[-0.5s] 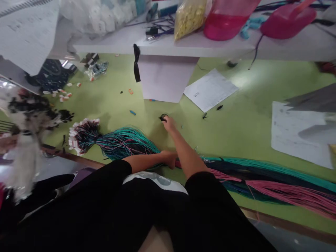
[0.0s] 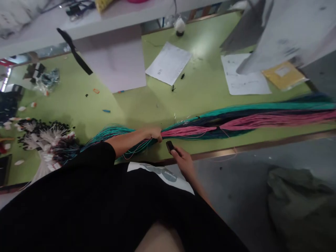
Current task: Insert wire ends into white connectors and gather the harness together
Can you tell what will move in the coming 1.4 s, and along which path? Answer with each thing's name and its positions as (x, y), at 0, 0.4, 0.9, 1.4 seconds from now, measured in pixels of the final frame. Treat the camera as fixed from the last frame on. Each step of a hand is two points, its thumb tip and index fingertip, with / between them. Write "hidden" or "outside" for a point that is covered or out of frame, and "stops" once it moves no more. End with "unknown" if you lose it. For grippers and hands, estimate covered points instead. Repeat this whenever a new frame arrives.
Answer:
left hand: (161, 143)/(161, 139) (160, 144)/(165, 141) (168, 143)/(168, 141) (168, 142)/(167, 141)
right hand: (172, 150)/(169, 147) (166, 144)/(163, 143) (166, 143)/(163, 144) (168, 146)/(165, 142)

